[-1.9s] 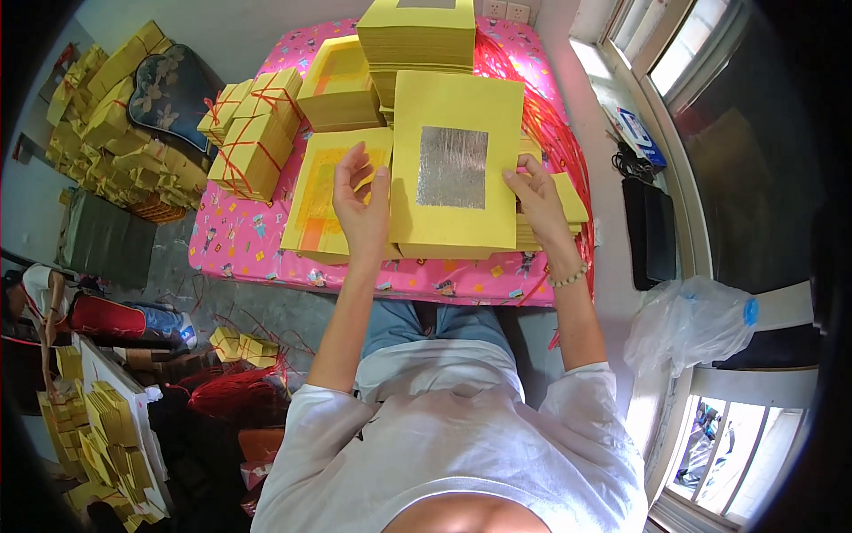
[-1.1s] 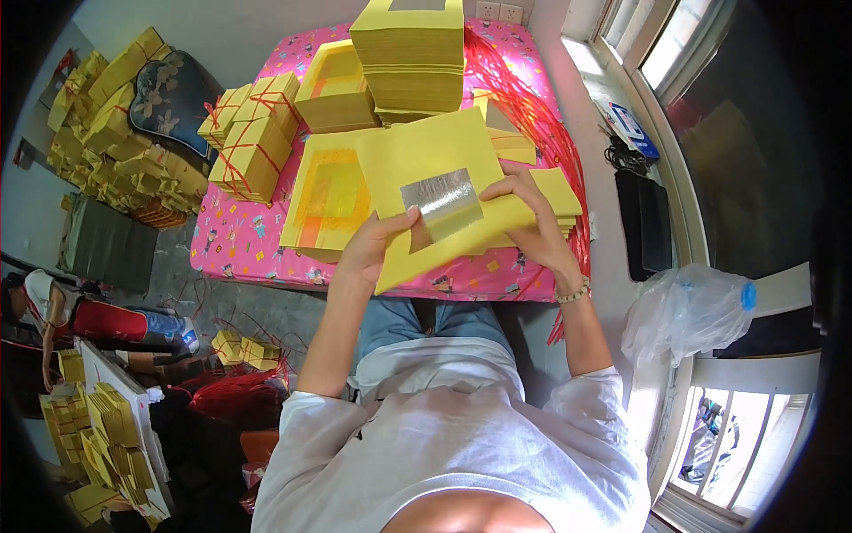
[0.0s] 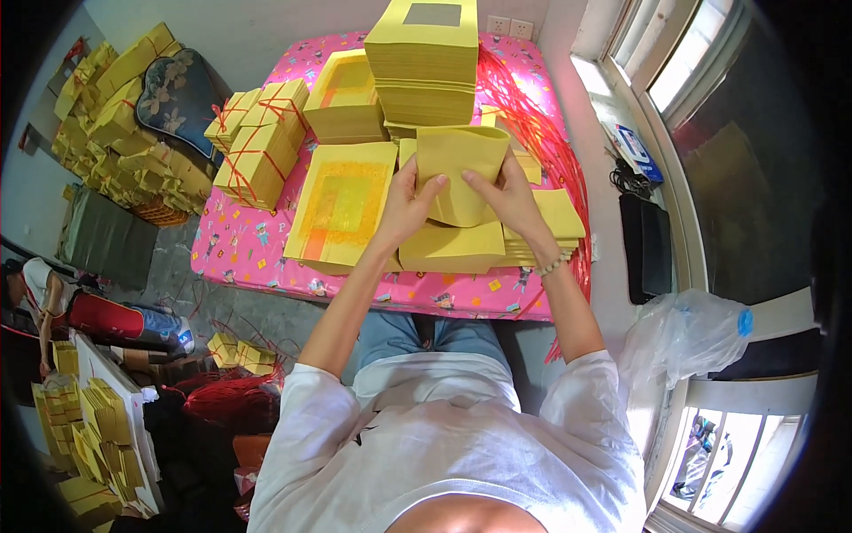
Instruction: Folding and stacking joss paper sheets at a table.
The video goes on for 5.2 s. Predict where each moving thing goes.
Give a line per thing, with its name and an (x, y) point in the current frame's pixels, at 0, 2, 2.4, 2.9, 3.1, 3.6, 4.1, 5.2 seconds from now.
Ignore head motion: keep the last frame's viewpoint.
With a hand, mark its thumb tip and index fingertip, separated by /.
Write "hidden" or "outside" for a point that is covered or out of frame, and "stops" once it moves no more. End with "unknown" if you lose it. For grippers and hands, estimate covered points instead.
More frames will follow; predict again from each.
bunch of yellow joss paper with silver foil: (459, 175) (476, 202) (476, 218) (467, 222) (469, 216) (471, 197) (470, 187) (541, 198)
left hand: (447, 177)/(447, 154) (470, 204)/(461, 170) (466, 214)/(460, 178) (457, 214)/(451, 182) (461, 211)/(456, 178) (459, 185)/(456, 167) (462, 182)/(456, 160) (537, 186)/(525, 161)
right hand: (466, 173)/(476, 141) (498, 189)/(498, 162) (518, 166)/(508, 175) (499, 210)/(489, 210) (496, 213)/(489, 215) (498, 219)/(491, 221) (504, 239)/(494, 236) (583, 209)/(585, 205)

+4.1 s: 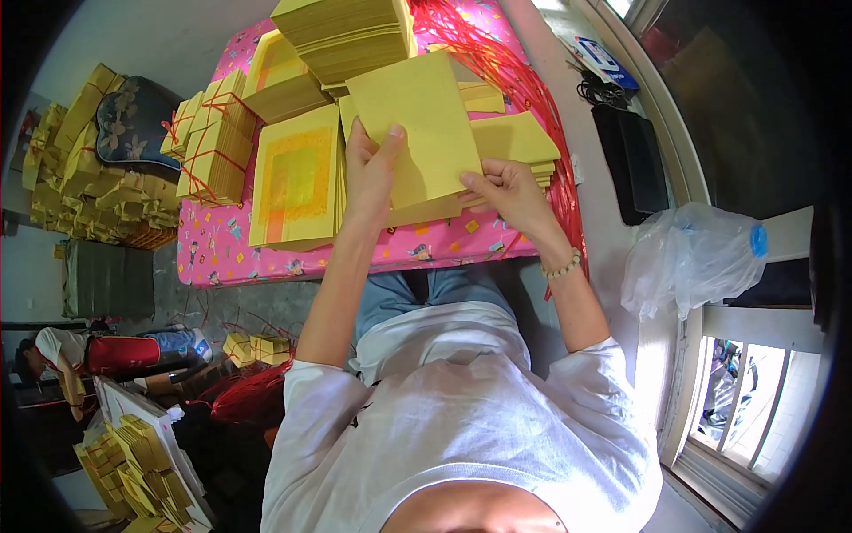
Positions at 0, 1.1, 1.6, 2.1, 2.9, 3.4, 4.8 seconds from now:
bunch of yellow joss paper with silver foil: (415, 129) (505, 126) (500, 150) (499, 159) (502, 142) stops
bunch of yellow joss paper with silver foil: (346, 113) (346, 113) (346, 113) (346, 113) (346, 113) (413, 136) (423, 132)
left hand: (403, 126)/(394, 105) (497, 114)/(481, 91) (490, 143)/(480, 118) (490, 153)/(482, 127) (445, 201)/(435, 184) (425, 187)/(421, 188) (415, 189)/(415, 190)
right hand: (465, 177)/(456, 176) (554, 130)/(557, 125) (537, 156)/(546, 155) (523, 163)/(534, 147) (515, 159)/(518, 149) (468, 195)/(468, 183) (471, 192)/(471, 181)

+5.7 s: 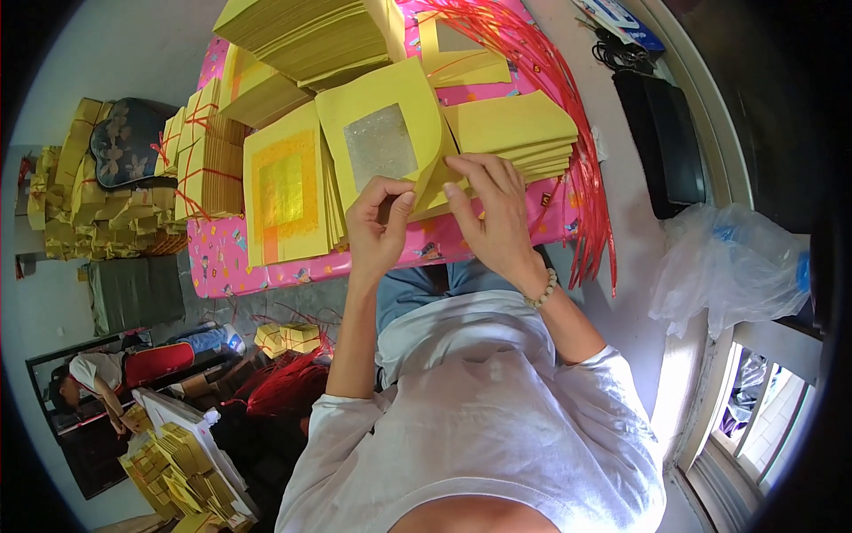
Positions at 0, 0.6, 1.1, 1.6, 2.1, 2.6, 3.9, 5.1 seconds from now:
left hand: (412, 194)/(412, 193) (404, 180)/(413, 188) (411, 186)/(410, 192) (416, 190)/(419, 192) (419, 190)/(421, 192) (419, 190)/(422, 191) stops
right hand: (453, 189)/(459, 163) (425, 206)/(425, 160) (432, 213)/(427, 166) (432, 210)/(434, 163) stops

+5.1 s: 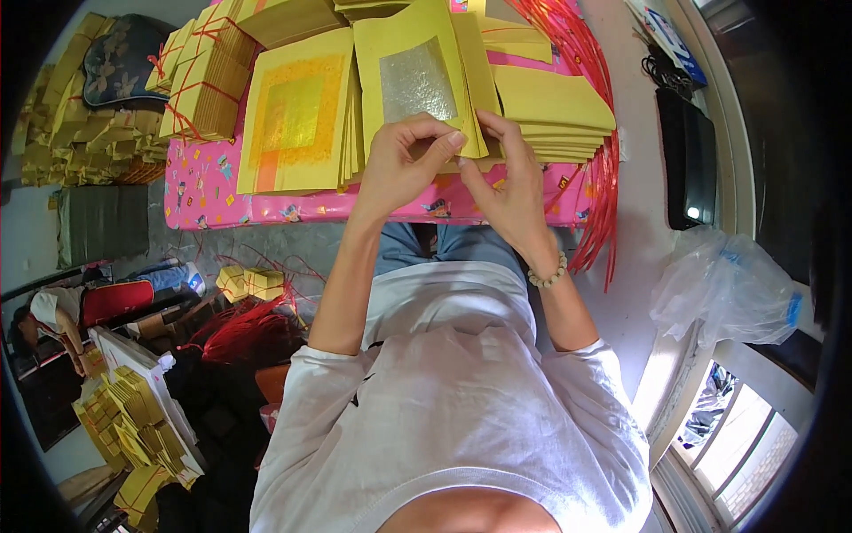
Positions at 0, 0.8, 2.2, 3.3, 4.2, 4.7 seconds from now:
bunch of yellow joss paper with silver foil: (419, 84) (423, 77) (461, 180) (448, 118) (449, 127) (443, 117)
left hand: (458, 141)/(459, 143) (460, 136)/(465, 127) (394, 153)/(404, 127) (442, 130)/(424, 84) (444, 119)/(429, 80) (436, 107)/(420, 71)

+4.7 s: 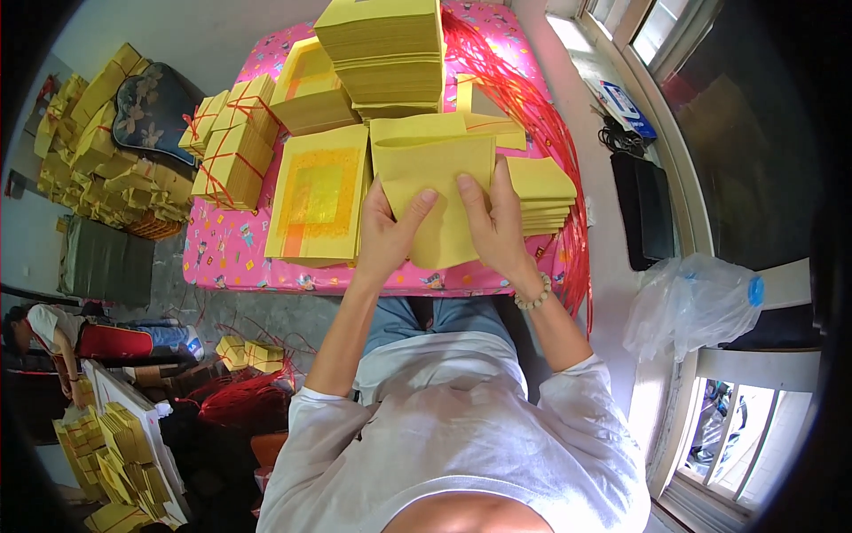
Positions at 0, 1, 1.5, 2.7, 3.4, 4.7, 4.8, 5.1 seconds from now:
bunch of yellow joss paper with silver foil: (438, 199) (423, 144) (417, 150) (430, 143) (438, 151) (475, 180) (479, 178) (468, 174)
left hand: (433, 191)/(421, 163) (427, 139)/(419, 116) (425, 143)/(417, 117) (425, 138)/(419, 118) (425, 135)/(423, 120) (429, 146)/(436, 159) (433, 150)/(440, 162) (433, 157)/(439, 166)
right hand: (463, 176)/(469, 158) (445, 127)/(444, 92) (416, 131)/(405, 92) (452, 132)/(450, 117) (459, 132)/(455, 121) (498, 155)/(490, 148) (499, 153)/(491, 146) (489, 148)/(481, 142)

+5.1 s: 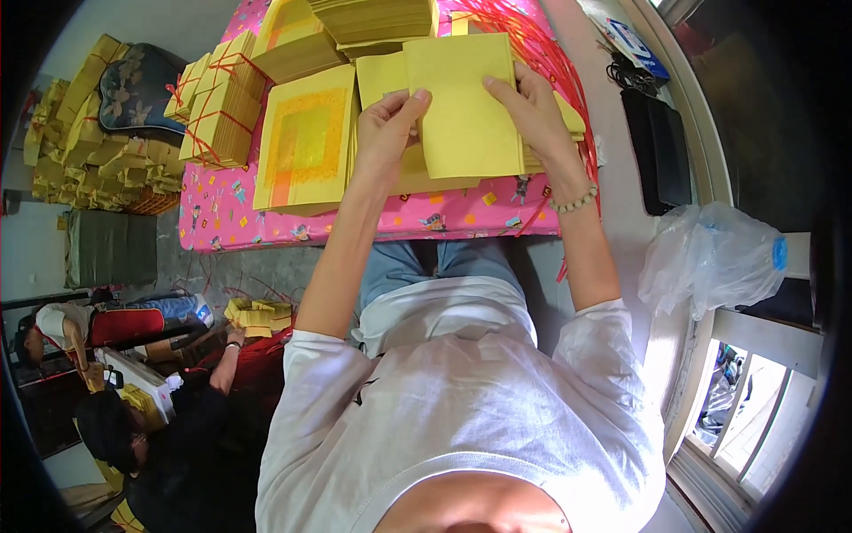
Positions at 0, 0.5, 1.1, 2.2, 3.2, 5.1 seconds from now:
bunch of yellow joss paper with silver foil: (465, 107) (450, 97) (455, 91) (529, 57) (524, 112) (527, 117)
left hand: (425, 89)/(432, 100) (415, 103)/(425, 107) (417, 114)/(427, 113) (486, 68)/(483, 59) (515, 143)/(526, 117) (508, 144)/(519, 123)
right hand: (486, 78)/(478, 73) (469, 69)/(461, 60) (476, 66)/(468, 60) (577, 75)/(568, 62) (545, 111)/(552, 104) (559, 173)/(570, 157)

